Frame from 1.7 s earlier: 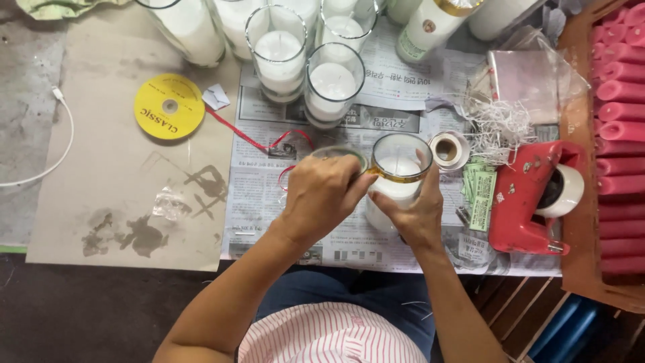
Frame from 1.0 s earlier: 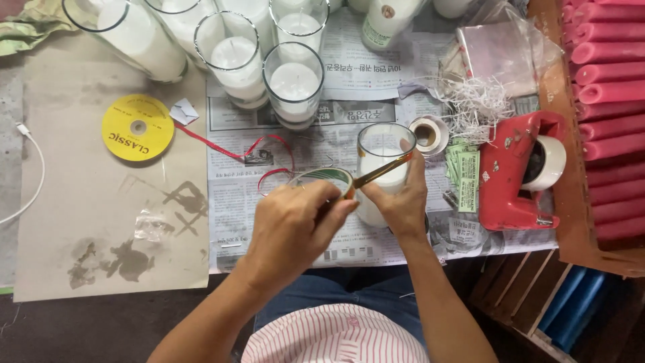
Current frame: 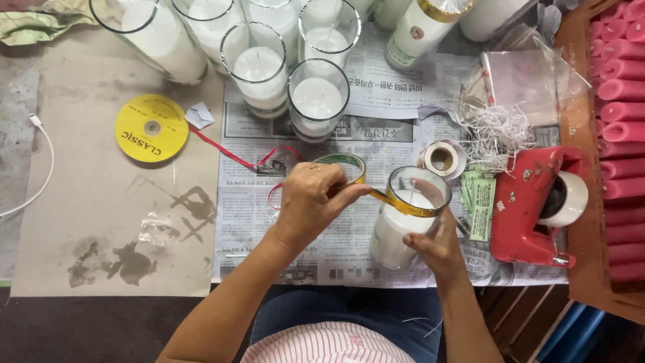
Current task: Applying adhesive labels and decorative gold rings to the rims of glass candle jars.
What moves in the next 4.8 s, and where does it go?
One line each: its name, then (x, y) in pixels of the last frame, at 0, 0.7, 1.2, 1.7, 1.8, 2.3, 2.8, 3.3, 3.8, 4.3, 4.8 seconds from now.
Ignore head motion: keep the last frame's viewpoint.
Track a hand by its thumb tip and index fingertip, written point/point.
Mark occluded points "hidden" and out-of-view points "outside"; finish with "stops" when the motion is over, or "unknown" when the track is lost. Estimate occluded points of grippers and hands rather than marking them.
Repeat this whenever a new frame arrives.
white candle in glass jar: (408, 216) (392, 226) (400, 213) (391, 218) (387, 218) (404, 243) (410, 267) (398, 225) (407, 222) (421, 225) (426, 234)
roll of gold tape: (340, 172) (344, 190) (349, 186) (342, 185) (340, 187) (334, 193) (356, 203) (351, 177) (359, 183) (375, 193) (367, 162)
left hand: (369, 189)/(342, 190) (368, 229)/(345, 216) (384, 221)/(353, 216) (387, 198)/(361, 209) (385, 197)/(358, 206) (356, 203)/(333, 202) (373, 211)/(349, 212) (372, 199)/(350, 194) (389, 208)/(363, 204) (412, 224)/(378, 223) (377, 190)/(363, 185)
right hand: (403, 243)/(417, 180) (393, 265)/(380, 189) (384, 249)/(416, 187) (376, 227)/(401, 179) (370, 217)/(400, 179) (394, 229)/(403, 197) (434, 256)/(404, 216) (410, 262)/(376, 193) (433, 236)/(397, 187) (396, 246)/(448, 198) (411, 264)/(426, 204)

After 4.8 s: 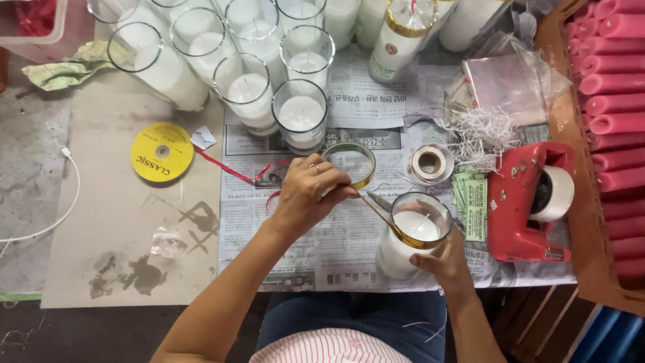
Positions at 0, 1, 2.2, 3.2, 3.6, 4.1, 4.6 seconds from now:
white candle in glass jar: (414, 233) (402, 209) (424, 211) (392, 208) (404, 205) (405, 203) (412, 205)
roll of gold tape: (348, 166) (354, 177) (373, 151) (339, 190) (356, 183) (354, 182) (351, 160)
left hand: (359, 191)/(346, 188) (373, 200)/(361, 196) (383, 174)/(374, 169) (362, 214)/(350, 207) (382, 200)/(367, 201) (382, 200)/(364, 198) (367, 179)/(350, 178)
right hand: (401, 263)/(414, 205) (426, 225)/(388, 173) (407, 233)/(428, 183) (417, 236)/(383, 176) (416, 231)/(447, 176) (383, 221)/(431, 177) (401, 232)/(414, 177)

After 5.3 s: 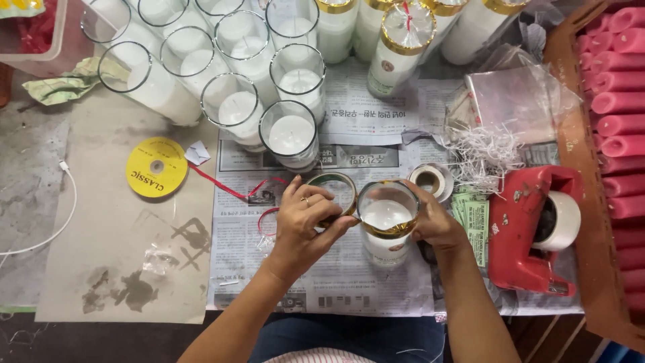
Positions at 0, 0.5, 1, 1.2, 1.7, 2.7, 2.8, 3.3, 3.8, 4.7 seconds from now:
white candle in glass jar: (388, 221) (397, 220) (403, 234) (395, 232) (369, 227) (369, 227) (369, 227) (369, 227) (369, 227) (370, 220)
roll of gold tape: (330, 197) (339, 203) (342, 167) (356, 164) (332, 173) (328, 173) (329, 172) (317, 189) (246, 217) (246, 217)
black-handled scissors: (427, 251) hidden hidden hidden (421, 238) (412, 205) (383, 203) (415, 169) (423, 248) (416, 239)
left hand: (357, 219)/(339, 219) (373, 223)/(353, 227) (351, 194)/(341, 192) (364, 191)/(356, 188) (343, 198)/(336, 198) (325, 200)/(324, 197) (325, 198)/(324, 197) (314, 213)/(315, 213) (285, 251)/(277, 219) (391, 250)/(346, 193)
right hand: (409, 242)/(378, 181) (375, 254)/(409, 196) (385, 262)/(416, 204) (379, 265)/(411, 197) (422, 254)/(425, 224) (449, 224)/(446, 195) (419, 219)/(429, 203) (448, 180)/(461, 184) (423, 260)/(430, 234) (563, 264)/(558, 262)

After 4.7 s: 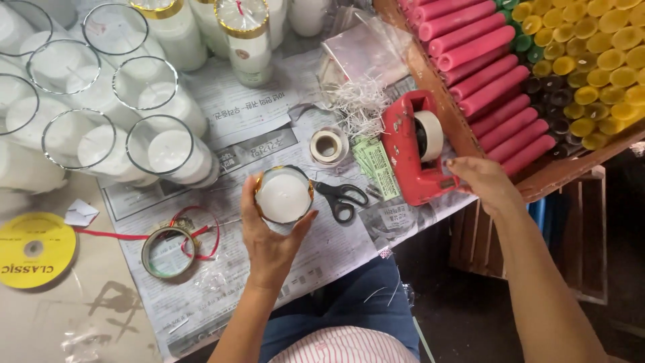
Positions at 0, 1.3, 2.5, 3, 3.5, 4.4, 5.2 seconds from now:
strip of clear tape: (446, 164) (421, 232) (315, 255) (288, 229) (290, 220) stops
left hand: (312, 214)/(248, 181) (277, 253)/(269, 241) (299, 263)/(298, 263) (263, 233)/(258, 231) (264, 221)/(258, 219) (256, 226)/(250, 226) (289, 220)/(271, 219)
right hand: (449, 165)/(447, 165) (428, 226)/(420, 233) (336, 249)/(333, 246) (315, 224)/(315, 222) (312, 216)/(317, 213) (328, 220)/(328, 219) (305, 221)/(297, 206)

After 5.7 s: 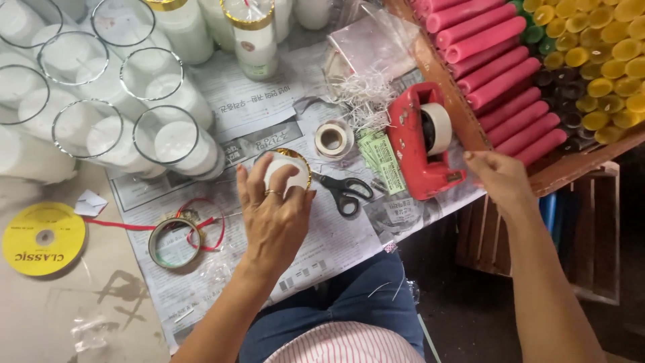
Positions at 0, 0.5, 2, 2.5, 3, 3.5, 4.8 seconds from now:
strip of clear tape: (459, 152) (476, 169) (301, 233) (300, 241) (297, 230) (291, 218) (287, 207)
left hand: (312, 191)/(299, 196) (273, 215)/(266, 203) (304, 255)/(282, 234) (283, 247)/(281, 249) (271, 235)/(266, 232) (266, 219)/(261, 217) (276, 216)/(276, 210)
right hand: (469, 159)/(465, 157) (481, 170)/(483, 176) (311, 232)/(317, 240) (356, 222)/(316, 215) (319, 227)/(322, 222) (311, 216)/(316, 215) (299, 219)/(297, 213)

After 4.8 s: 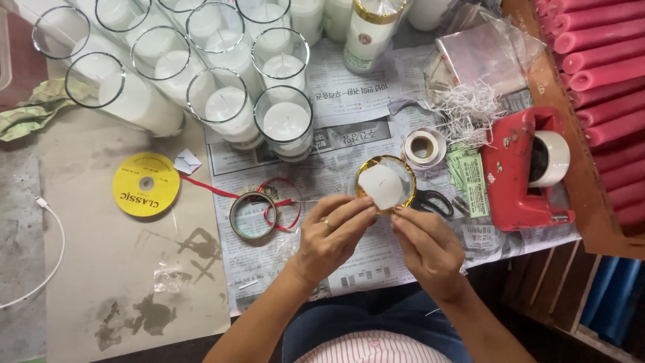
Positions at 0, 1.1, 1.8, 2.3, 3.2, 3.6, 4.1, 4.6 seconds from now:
strip of clear tape: hidden (547, 192) (503, 248) (459, 242) (404, 241) (396, 231) (389, 214) (385, 203)
left hand: (373, 217)/(376, 211) (408, 211)/(394, 188) (346, 207)/(338, 176) (401, 209)/(354, 154) (392, 249)/(391, 248) (379, 235)/(377, 232) (374, 215)/(369, 213) (364, 203)/(358, 203)
right hand: (392, 224)/(393, 218) (552, 197)/(547, 200) (510, 242)/(509, 240) (470, 251)/(465, 246) (471, 239)/(418, 208) (412, 227)/(413, 224) (407, 211)/(412, 210) (406, 200)/(421, 186)

